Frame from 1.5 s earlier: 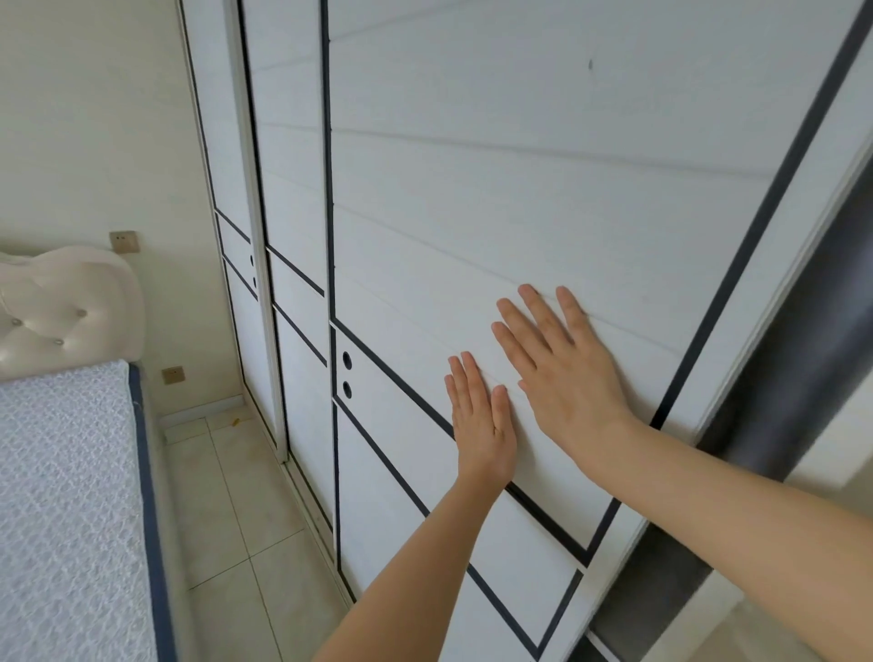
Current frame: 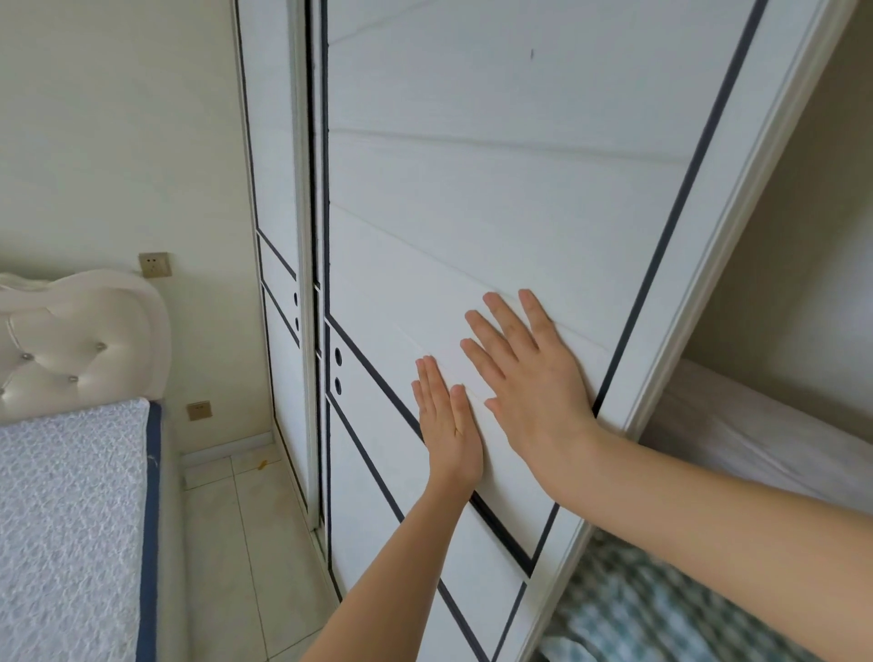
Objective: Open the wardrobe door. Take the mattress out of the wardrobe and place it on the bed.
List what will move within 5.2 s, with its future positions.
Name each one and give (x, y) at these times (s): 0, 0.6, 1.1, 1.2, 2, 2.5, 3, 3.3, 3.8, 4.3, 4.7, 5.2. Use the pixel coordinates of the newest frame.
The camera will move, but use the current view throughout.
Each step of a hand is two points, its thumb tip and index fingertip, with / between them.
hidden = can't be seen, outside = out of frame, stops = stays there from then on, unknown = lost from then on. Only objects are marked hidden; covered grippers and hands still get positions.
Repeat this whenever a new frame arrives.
white sliding wardrobe door with black trim: (471, 259) (398, 226) (391, 224) (392, 223) (395, 273) stops
pale pink mattress cushion with blue quilted panel: (771, 444) (771, 444) (771, 444) (771, 444) (771, 444) (771, 444) (771, 444) (781, 506) (782, 513) (805, 426) (798, 380) (797, 414)
left hand: (454, 387)/(428, 358) (395, 333)/(377, 313) (386, 327)/(371, 308) (387, 329)/(371, 308) (405, 405)/(421, 388) (630, 496)/(650, 493) (758, 458)/(715, 463) (746, 439)/(696, 452) (750, 435)/(703, 428) (775, 356)/(719, 339) outside/(760, 269) unknown
right hand: (474, 395)/(450, 327) (403, 329)/(385, 275) (393, 318)/(378, 267) (394, 318)/(378, 266) (503, 432)/(499, 398) (755, 542)/(766, 504) (826, 443)/(851, 431) (810, 430)/(829, 430) (829, 412)/(852, 444) outside outside unknown

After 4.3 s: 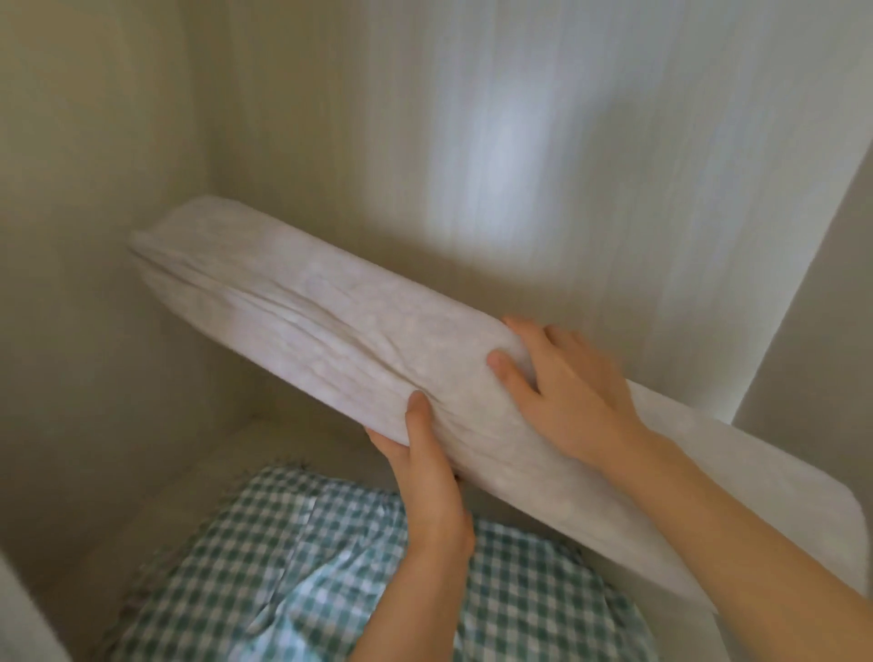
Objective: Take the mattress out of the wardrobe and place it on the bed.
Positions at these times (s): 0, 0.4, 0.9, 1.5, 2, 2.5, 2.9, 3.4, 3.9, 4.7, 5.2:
pale pink mattress cushion with blue quilted panel: (484, 396) (527, 449) hidden hidden hidden hidden hidden hidden hidden hidden hidden
left hand: (418, 390)/(372, 378) (481, 425)/(313, 354) unknown
right hand: (496, 355)/(504, 316) (516, 473)/(532, 336) unknown

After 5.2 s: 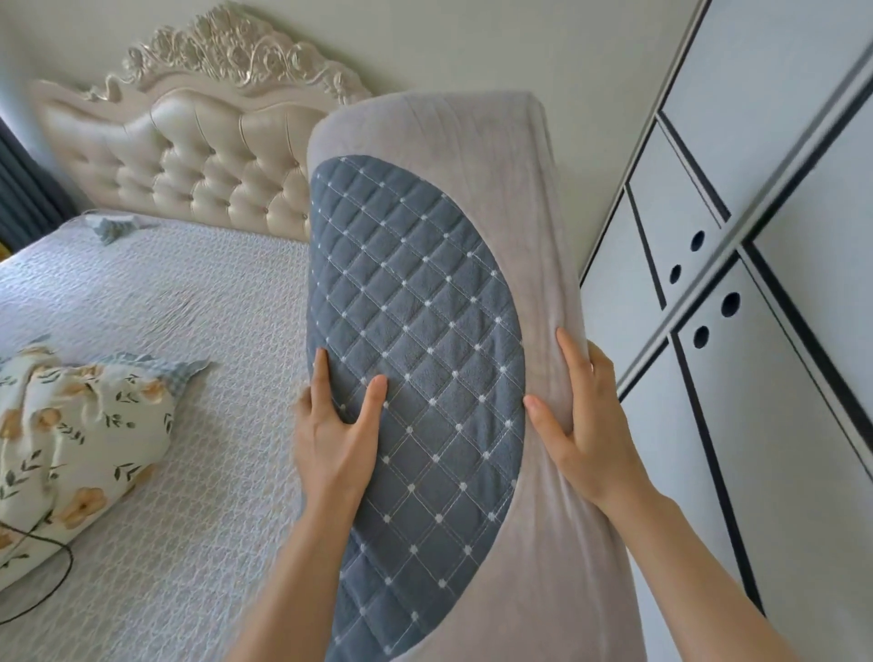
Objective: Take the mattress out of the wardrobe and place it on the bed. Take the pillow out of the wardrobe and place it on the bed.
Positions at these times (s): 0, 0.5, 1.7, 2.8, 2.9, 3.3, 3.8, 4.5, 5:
pale pink mattress cushion with blue quilted panel: (457, 396) (453, 325) (379, 285) (369, 329) (369, 328) (338, 303) stops
left hand: (377, 376)/(315, 343) (411, 268)/(360, 259) (351, 219)/(320, 230) (365, 296)/(353, 325) (365, 293)/(354, 323) (346, 273)/(331, 302) (355, 283)/(336, 296) (376, 287)/(365, 293) (395, 284)/(392, 281)
right hand: (530, 394)/(561, 326) (514, 273)/(530, 227) (391, 190)/(382, 171) (387, 268)/(399, 266) (385, 265)/(396, 262) (374, 247)/(372, 237) (384, 256)/(379, 243) (395, 265)/(384, 259) (393, 254)/(378, 257)

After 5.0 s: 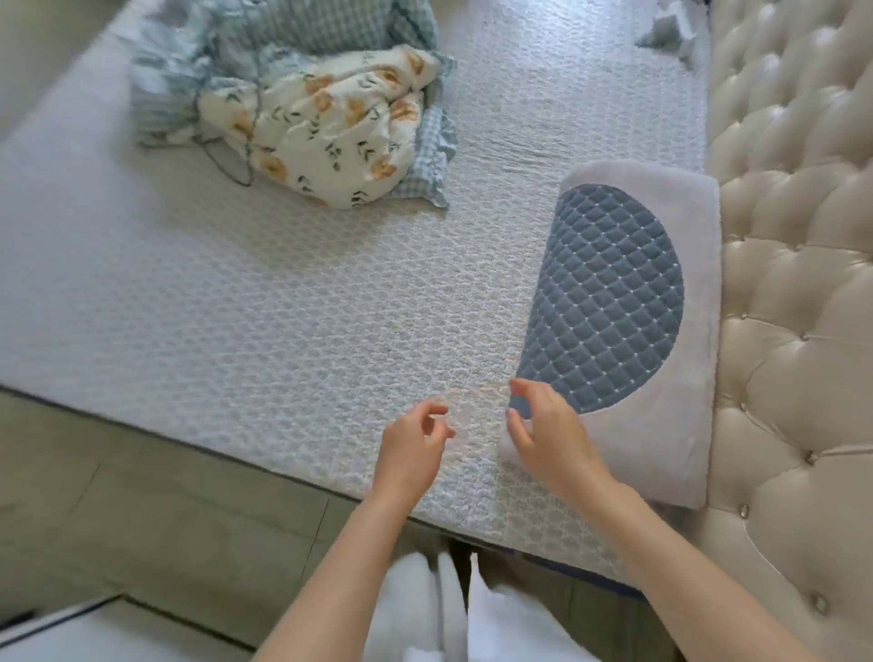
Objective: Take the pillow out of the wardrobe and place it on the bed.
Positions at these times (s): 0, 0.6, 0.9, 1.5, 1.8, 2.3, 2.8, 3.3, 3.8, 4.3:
left hand: (441, 418)/(452, 410) outside/(87, 644) outside outside outside outside outside outside outside unknown
right hand: (509, 407)/(511, 376) (168, 560)/(159, 523) outside outside outside outside outside outside outside unknown

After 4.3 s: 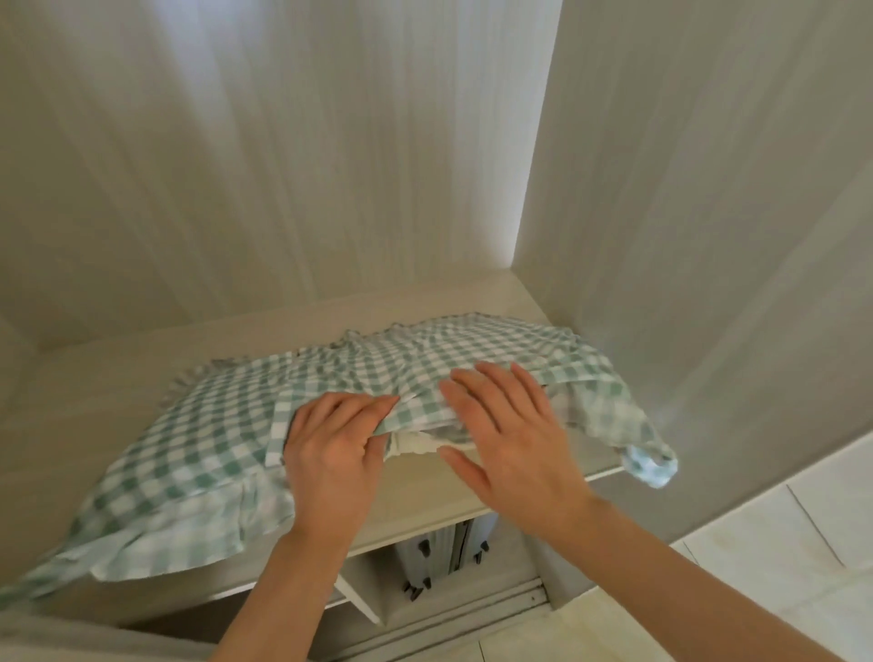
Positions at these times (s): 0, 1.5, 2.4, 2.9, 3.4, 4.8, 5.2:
floral and green gingham pillow: (368, 410) outside hidden hidden hidden hidden hidden
left hand: (373, 426)/(386, 397) outside unknown
right hand: (444, 441)/(448, 382) outside unknown

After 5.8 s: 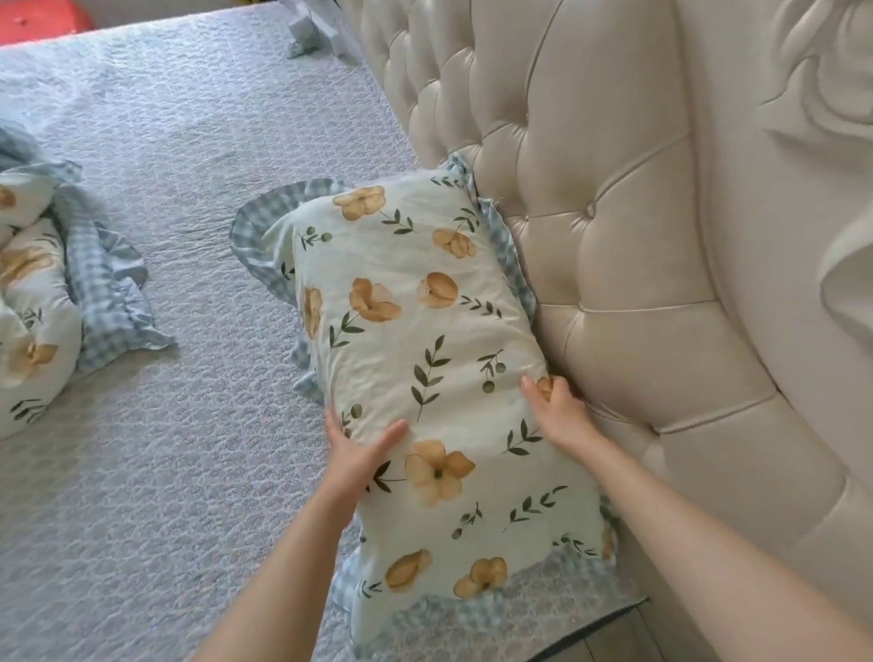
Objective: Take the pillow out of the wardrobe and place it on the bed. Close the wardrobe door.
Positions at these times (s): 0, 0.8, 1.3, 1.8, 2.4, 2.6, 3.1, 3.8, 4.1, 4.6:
floral and green gingham pillow: (423, 382) (427, 363) (422, 365) (434, 377) (434, 377) (434, 377) (434, 377) hidden hidden hidden
left hand: (412, 421)/(333, 397) (427, 384)/(356, 377) (427, 445)/(368, 415) (276, 637)/(282, 594) outside outside unknown
right hand: (523, 378)/(542, 389) (547, 367)/(571, 344) (529, 411)/(551, 371) (375, 593)/(384, 523) outside outside unknown

